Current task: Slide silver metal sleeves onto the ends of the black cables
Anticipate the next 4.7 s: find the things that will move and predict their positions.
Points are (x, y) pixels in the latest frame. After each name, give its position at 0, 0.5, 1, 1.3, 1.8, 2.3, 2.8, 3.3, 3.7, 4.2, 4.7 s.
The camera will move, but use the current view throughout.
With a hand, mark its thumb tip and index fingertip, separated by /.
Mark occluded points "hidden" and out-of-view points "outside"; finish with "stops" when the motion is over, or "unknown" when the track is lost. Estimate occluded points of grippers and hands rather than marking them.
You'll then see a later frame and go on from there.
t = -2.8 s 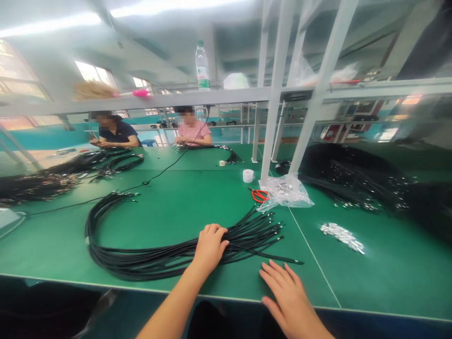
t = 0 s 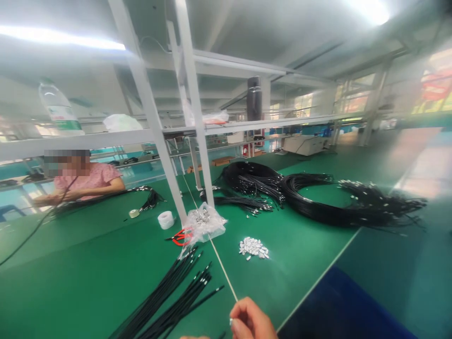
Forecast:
silver metal sleeve: hidden hidden (202, 313) (210, 317) (210, 336) outside outside outside outside outside outside

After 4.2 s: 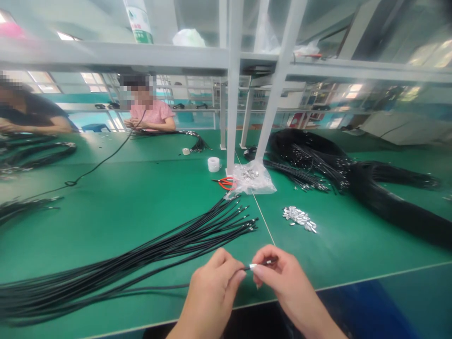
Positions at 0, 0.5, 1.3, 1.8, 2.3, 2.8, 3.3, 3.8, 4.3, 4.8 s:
black cable: (113, 294) (145, 290) (158, 285) (129, 300) (129, 301) (138, 299) (134, 299) (131, 299) (102, 309) (88, 323)
silver metal sleeve: (253, 267) (224, 277) hidden hidden hidden hidden hidden hidden hidden hidden
silver metal sleeve: hidden hidden (286, 226) (260, 287) (274, 275) (272, 258) (265, 264) (255, 270) (255, 267) (258, 277)
left hand: (239, 270)/(247, 276) (227, 276)/(229, 274) (255, 262)/(261, 264) (246, 258)/(256, 248) (251, 266)/(266, 260) (247, 267)/(264, 263) (246, 271)/(262, 263) (255, 271)/(258, 259) (254, 275)/(252, 275) (259, 284)/(259, 282)
right hand: (254, 268)/(256, 264) (260, 251)/(262, 261) (287, 226)/(281, 225) (266, 271)/(260, 260) (273, 264)/(272, 272) (275, 256)/(272, 259) (267, 260)/(267, 266) (256, 265)/(258, 270) (263, 255)/(264, 267) (263, 264)/(262, 273)

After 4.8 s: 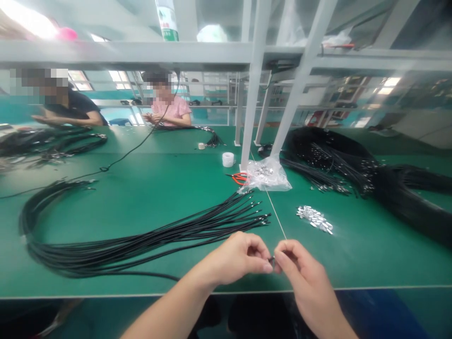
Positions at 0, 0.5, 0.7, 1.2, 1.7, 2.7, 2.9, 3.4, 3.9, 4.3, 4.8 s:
black cable: (131, 273) (119, 274) (133, 262) (165, 266) stops
black cable: hidden hidden hidden (179, 240) (189, 239) (166, 253) (169, 249) (192, 240) (185, 236) (175, 242) (166, 258)
silver metal sleeve: (271, 261) hidden hidden hidden hidden (198, 267) stops
silver metal sleeve: hidden hidden hidden hidden (302, 207) (279, 258) (276, 251) hidden hidden hidden hidden
silver metal sleeve: hidden hidden hidden hidden hidden hidden hidden hidden hidden (294, 234) (291, 248)
left hand: (271, 268)/(271, 267) (186, 288)/(193, 288) (191, 251)/(192, 251) (216, 231)/(215, 227) (256, 236)/(262, 232) (264, 257)/(279, 245) (273, 254)/(279, 252) (263, 254)/(265, 264) (262, 247)/(260, 258) (269, 249)/(279, 242) (266, 256)/(277, 256)
right hand: (276, 251)/(274, 260) (281, 249)/(281, 261) (282, 255)/(282, 261) (309, 213)/(302, 212) (306, 207)/(300, 206) (277, 257)/(277, 255) (282, 249)/(280, 250) (280, 234)/(272, 233) (286, 198)/(288, 198) (295, 233)/(292, 232) (292, 248)/(290, 245)

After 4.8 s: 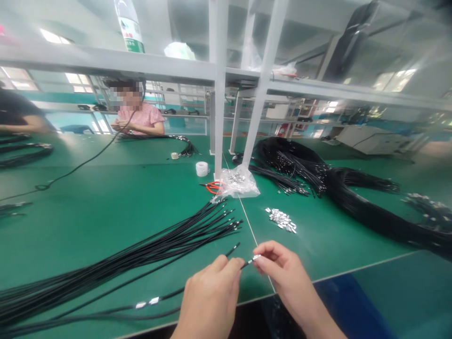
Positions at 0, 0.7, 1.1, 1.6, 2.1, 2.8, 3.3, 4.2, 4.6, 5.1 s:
black cable: (99, 298) (64, 326) outside (85, 322) (90, 317) (97, 311) stops
black cable: hidden hidden hidden hidden (144, 266) (99, 303) (102, 300) (42, 329) (144, 289) (57, 334)
silver metal sleeve: (256, 257) (244, 264) hidden hidden hidden hidden hidden hidden hidden hidden
silver metal sleeve: hidden hidden hidden hidden hidden (263, 255) (254, 267) (167, 302) (169, 286) (158, 310)
left hand: (233, 270)/(244, 268) (244, 266)/(242, 268) (169, 310)/(175, 310) (169, 262)/(171, 268) (215, 259)/(214, 266) (238, 269)/(249, 265) (236, 274)/(250, 272) (162, 309)/(171, 302) (237, 271)/(241, 278) (240, 289)/(243, 287)
right hand: (256, 257)/(256, 254) (246, 256)/(246, 263) (248, 254)/(250, 264) (232, 264)/(231, 261) (283, 223)/(279, 225) (267, 252)/(264, 254) (258, 264)/(254, 265) (248, 260)/(251, 272) (275, 222)/(270, 226) (271, 219)/(272, 221)

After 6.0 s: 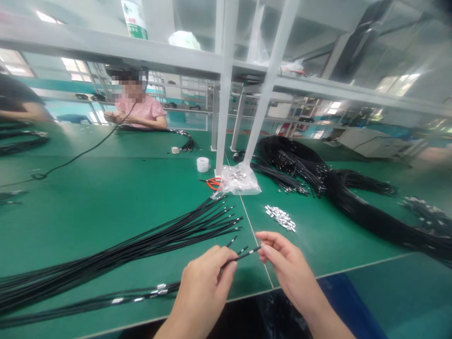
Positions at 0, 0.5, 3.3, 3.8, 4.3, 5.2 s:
black cable: (92, 301) (91, 300) hidden hidden (99, 309) (99, 309)
black cable: hidden hidden hidden hidden (36, 321) (123, 264)
left hand: (233, 263)/(240, 268) (231, 263)/(239, 269) (195, 251)/(204, 243) unknown
right hand: (263, 244)/(256, 238) (264, 246)/(258, 249) unknown

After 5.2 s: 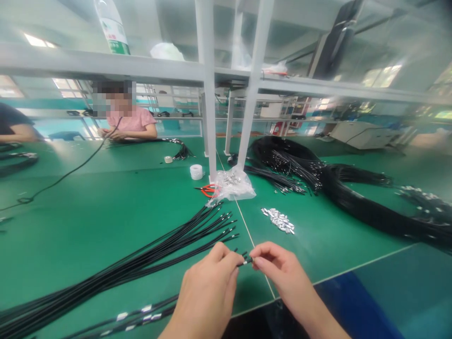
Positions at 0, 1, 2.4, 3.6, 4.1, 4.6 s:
black cable: (106, 295) (95, 301) outside outside outside outside
silver metal sleeve: (250, 260) (224, 275) hidden hidden hidden hidden
silver metal sleeve: hidden hidden (256, 247) (239, 281) (199, 307) hidden
left hand: (232, 268)/(248, 267) (217, 280)/(215, 286) (228, 267)/(240, 267) (237, 286)/(239, 274) (202, 307)/(200, 305) (111, 302)/(120, 299)
right hand: (254, 258)/(251, 259) (244, 255)/(244, 264) (257, 247)/(256, 243) (240, 282)/(239, 275) unknown

